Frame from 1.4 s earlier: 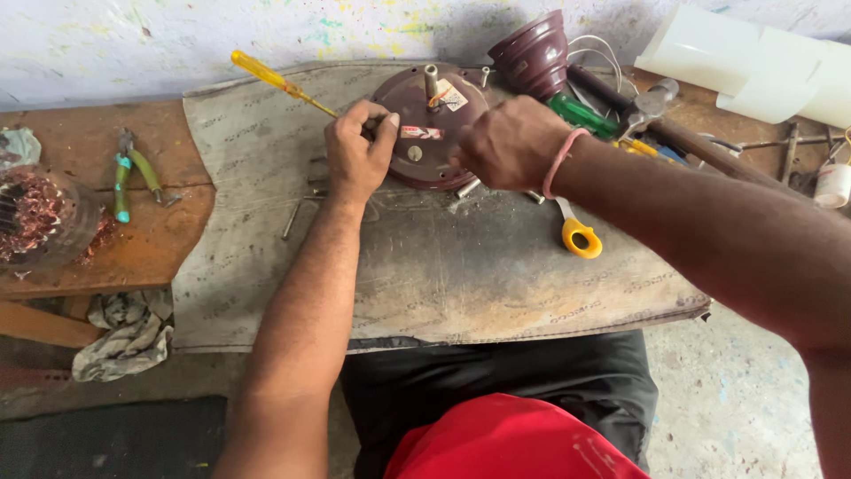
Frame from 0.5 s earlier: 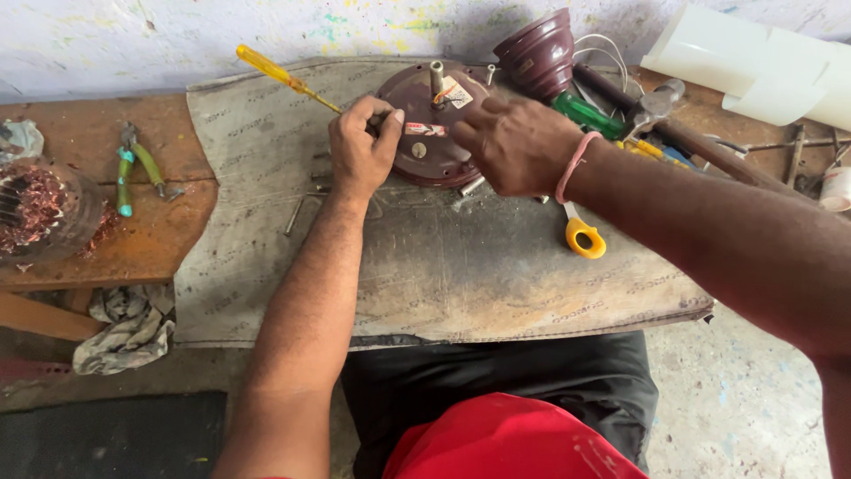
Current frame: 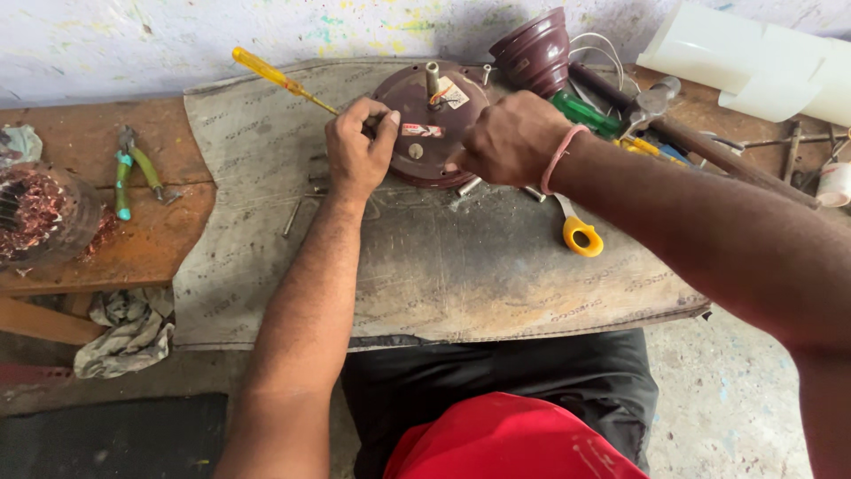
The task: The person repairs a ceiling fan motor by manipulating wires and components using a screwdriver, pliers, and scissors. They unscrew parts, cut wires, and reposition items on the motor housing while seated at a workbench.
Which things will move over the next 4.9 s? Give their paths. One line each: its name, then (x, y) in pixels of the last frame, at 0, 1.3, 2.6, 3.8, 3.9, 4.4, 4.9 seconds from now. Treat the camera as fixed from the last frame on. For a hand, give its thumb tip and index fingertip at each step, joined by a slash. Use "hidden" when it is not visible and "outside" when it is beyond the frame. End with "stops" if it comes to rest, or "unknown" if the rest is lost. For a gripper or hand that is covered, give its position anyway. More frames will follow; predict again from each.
right hand: (466, 161)/(503, 157) (452, 163)/(485, 158) (448, 176)/(452, 141) (443, 155)/(471, 163) (446, 158)/(476, 166) (463, 164)/(469, 148) (549, 118)/(577, 90)

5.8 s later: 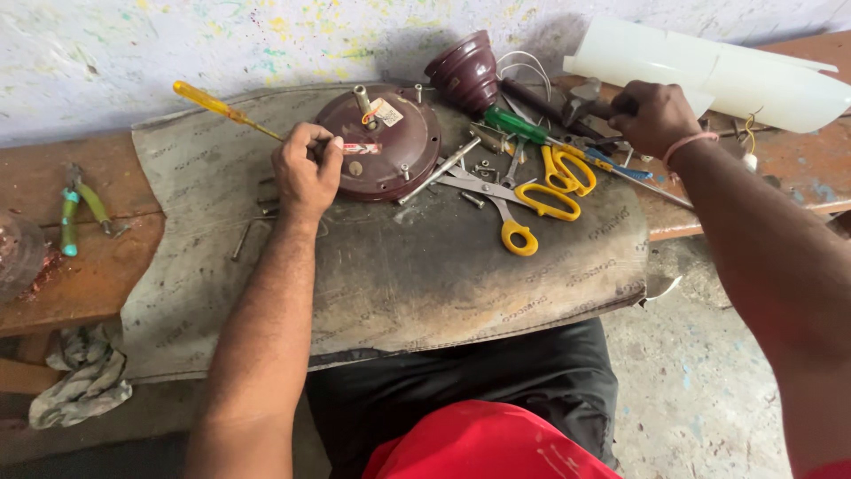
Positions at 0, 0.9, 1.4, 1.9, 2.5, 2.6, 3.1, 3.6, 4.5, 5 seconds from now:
round maroon fan motor housing: (374, 141) (384, 145) (387, 149) (392, 154) (374, 148) stops
blue-handled long-nose pliers: (605, 157) (604, 114) (467, 175) (453, 174) (471, 142) (459, 166) (432, 162) (430, 164) (437, 180) (437, 190)
left hand: (337, 138)/(326, 140) (405, 135)/(372, 105) (404, 125)/(377, 101) (405, 147)/(371, 105) (360, 186)/(357, 169) (370, 183)/(364, 161) (408, 190)/(398, 163) (411, 193)/(398, 170) (410, 215)/(389, 155) (417, 210)/(387, 155)
right hand: (612, 118)/(615, 106) (607, 139)/(589, 143) (474, 206)/(498, 188) (485, 164)/(465, 157) (507, 181)/(501, 180) (479, 203)/(474, 201) (473, 172)/(449, 154) (462, 170)/(444, 156) (471, 192)/(449, 154) (463, 211)/(459, 175)

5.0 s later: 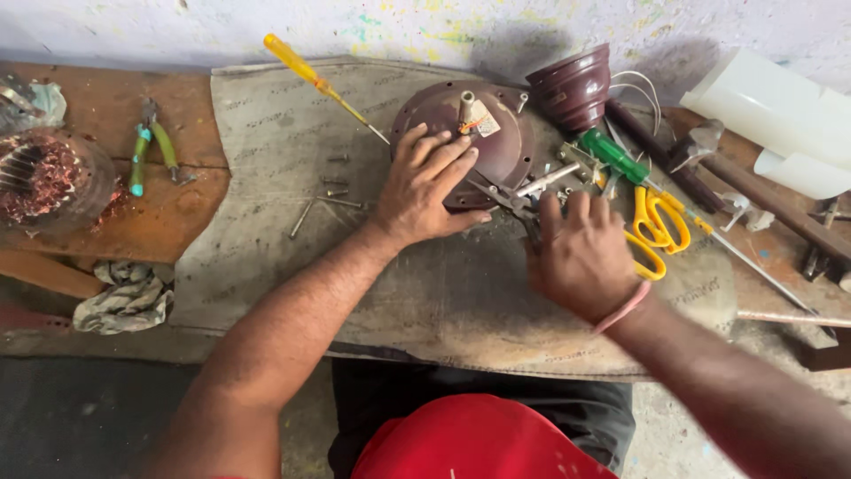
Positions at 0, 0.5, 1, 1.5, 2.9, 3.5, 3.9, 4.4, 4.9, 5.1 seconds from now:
blue-handled long-nose pliers: (519, 208) (523, 184) (526, 177) (526, 197) (524, 174) (524, 183) (527, 196) (522, 175) stops
right hand: (539, 234)/(546, 194) (565, 190)/(536, 157) (558, 177)/(532, 144) (558, 216)/(553, 174) (550, 165)/(522, 131) (552, 183)/(536, 138) (559, 220)/(561, 182) (555, 176)/(528, 142) (556, 185)/(538, 135) (551, 178)/(528, 138)

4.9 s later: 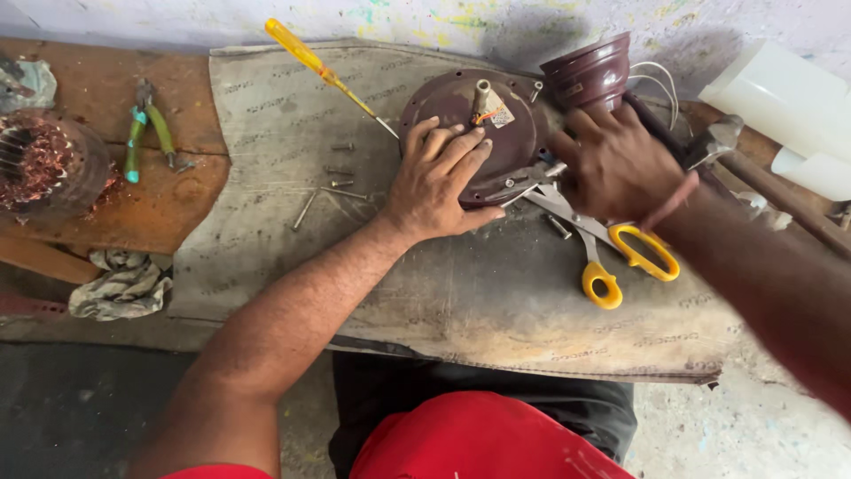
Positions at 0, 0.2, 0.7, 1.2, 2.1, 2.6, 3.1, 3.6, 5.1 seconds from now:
blue-handled long-nose pliers: (536, 174) (533, 172) (534, 169) (544, 187) (532, 172) (518, 156) (624, 210) (662, 162) (537, 162)
left hand: (502, 214)/(485, 144) (500, 216)/(487, 145) (502, 215)/(489, 146) (505, 218)/(488, 147) (500, 219)/(488, 146) (499, 217)/(489, 144) (488, 199)/(478, 145) (449, 118)/(440, 65) (507, 106)/(462, 61)
right hand: (565, 179)/(550, 126) (561, 171)/(538, 129) (558, 161)/(530, 114) (555, 199)/(562, 149) (551, 171)/(550, 146) (527, 136)/(529, 109) (608, 227)/(621, 239) (633, 211)/(622, 217) (574, 177)/(559, 152)

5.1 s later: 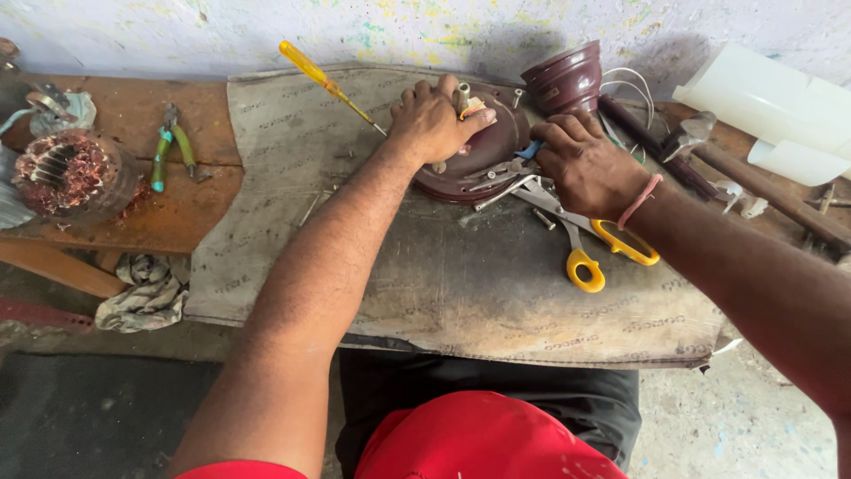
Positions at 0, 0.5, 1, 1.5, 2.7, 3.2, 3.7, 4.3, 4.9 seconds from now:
blue-handled long-nose pliers: (519, 165) (509, 165) (522, 187) (513, 197) (509, 186) (498, 167) (506, 170) (521, 152) (636, 215)
small steel bolt with nut: (491, 174) (488, 177) (491, 180) (494, 183) (487, 185) (483, 185) (486, 185) (485, 192) (485, 192)
left hand: (491, 120)/(450, 85) (490, 124)/(453, 84) (489, 124)/(457, 87) (491, 128)/(455, 81) (494, 132)/(460, 89) (493, 136)/(466, 90) (493, 134)/(462, 87) (493, 131)/(462, 90) (482, 130)/(476, 118)
right hand: (553, 176)/(538, 155) (538, 164)/(517, 127) (544, 210)/(540, 161) (542, 230)/(549, 193) (555, 213)/(539, 172) (544, 170)/(511, 142) (551, 171)/(522, 139) (549, 172)/(524, 131) (612, 231)/(652, 204)

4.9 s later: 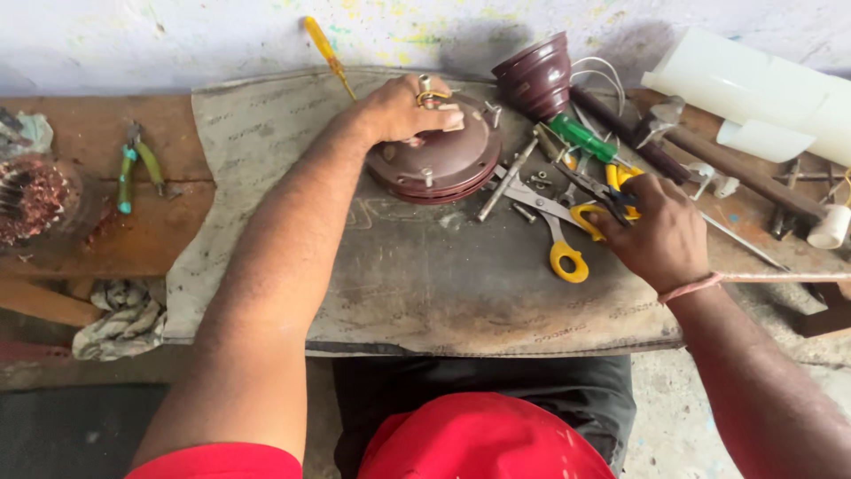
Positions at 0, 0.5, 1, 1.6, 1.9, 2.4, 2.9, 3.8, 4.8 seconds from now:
round maroon fan motor housing: (431, 144) (433, 132) (435, 132) (449, 147) (449, 147) (449, 147) (449, 147) (446, 144) (440, 135)
long green-handled screwdriver: (625, 165) (625, 165) (620, 142) (803, 190) (689, 303) (679, 288) (683, 274) (664, 273) (665, 268)
left hand: (458, 122)/(452, 110) (455, 106)/(445, 84) (455, 116)/(414, 60) (635, 215)/(641, 126) (597, 256)/(626, 239) (612, 266)/(627, 234) (422, 114)/(398, 66) (459, 118)/(433, 102) (457, 109)/(429, 86)
right hand: (593, 214)/(630, 186) (642, 166)/(644, 155) (619, 147)/(616, 136) (760, 184)/(792, 172) (808, 403)/(774, 326) (740, 348)/(746, 321) (725, 299)/(715, 304) (684, 299)/(685, 293) (679, 290)/(698, 290)

